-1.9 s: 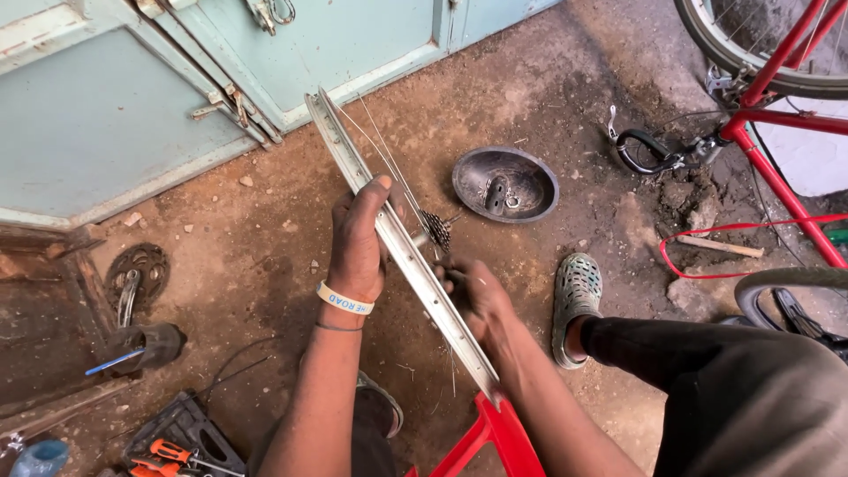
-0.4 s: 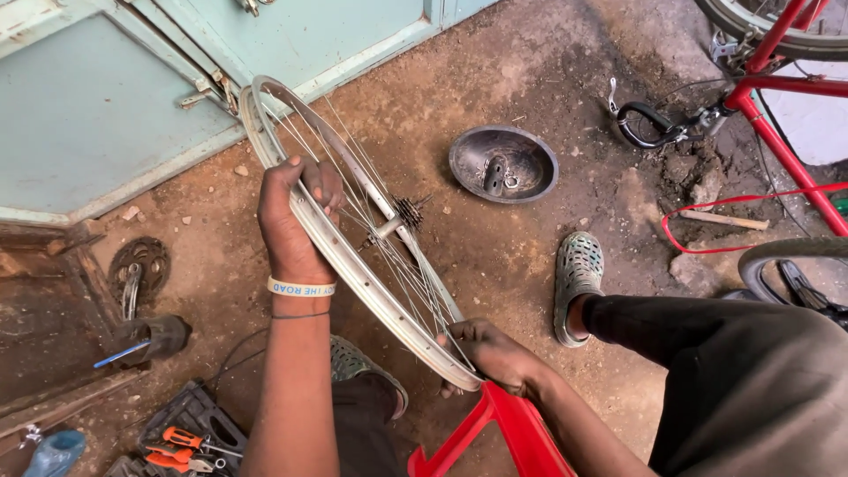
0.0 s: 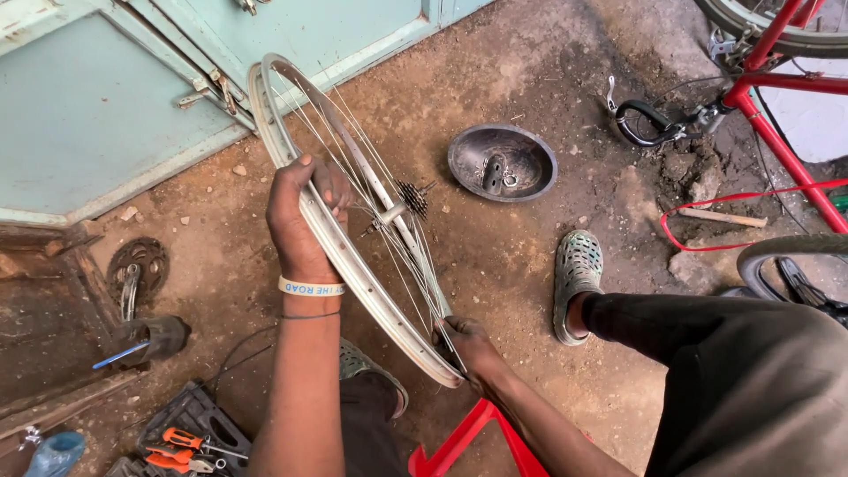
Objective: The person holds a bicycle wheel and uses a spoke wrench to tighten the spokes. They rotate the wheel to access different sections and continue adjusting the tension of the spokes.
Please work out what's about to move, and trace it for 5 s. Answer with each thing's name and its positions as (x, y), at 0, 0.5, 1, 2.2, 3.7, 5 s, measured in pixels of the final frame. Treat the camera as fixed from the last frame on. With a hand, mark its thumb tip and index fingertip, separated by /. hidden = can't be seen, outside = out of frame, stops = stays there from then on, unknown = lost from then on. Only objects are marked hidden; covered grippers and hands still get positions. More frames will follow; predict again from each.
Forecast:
silver spoked bicycle wheel without tire: (368, 223) (359, 217) (368, 216) (387, 240) (343, 222) (360, 234)
left hand: (308, 158)/(321, 198) (310, 161)/(321, 200) (323, 165)/(334, 200) (348, 180)/(359, 219) (287, 170)/(295, 211) (312, 166)/(313, 204)
right hand: (438, 320)/(432, 334) (414, 305)/(418, 322) (389, 242)/(388, 263) (433, 282)/(436, 276) (393, 261)/(400, 267) (436, 319)/(436, 312)

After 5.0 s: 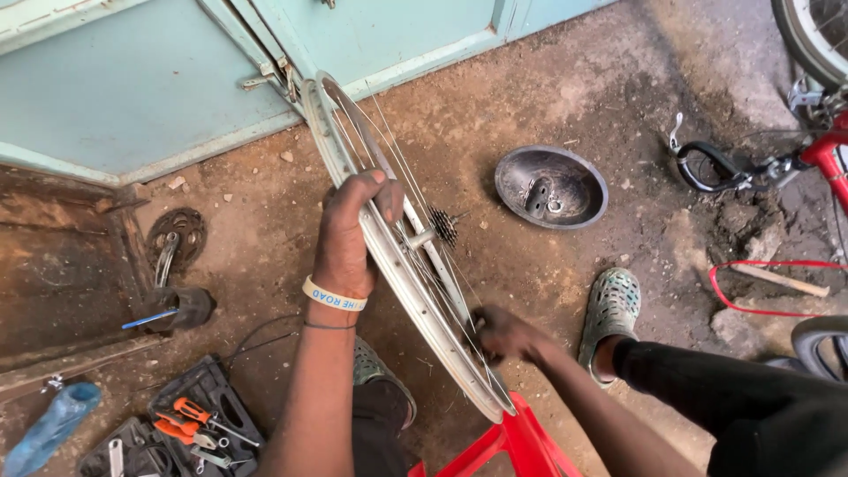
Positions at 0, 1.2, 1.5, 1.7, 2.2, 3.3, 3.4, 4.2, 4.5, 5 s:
silver spoked bicycle wheel without tire: (408, 245) (414, 252) (407, 250) (392, 262) (388, 259) (424, 187) (423, 184) (435, 170) (435, 168) (482, 193)
left hand: (384, 175)/(378, 215) (372, 183)/(373, 229) (379, 192)/(376, 243) (362, 186)/(362, 230) (367, 180)/(370, 222) (390, 129)/(406, 128) (383, 128)/(401, 127) (417, 123)/(436, 128) (397, 118)/(426, 125) (408, 141)/(433, 146)
right hand: (466, 341)/(466, 333) (495, 354)/(490, 368) (487, 349)/(498, 372) (506, 350)/(507, 346) (472, 293)/(471, 291) (551, 220)/(541, 218) (547, 215)/(538, 215) (532, 155)/(545, 155) (522, 147)/(538, 145) (537, 168)/(549, 164)

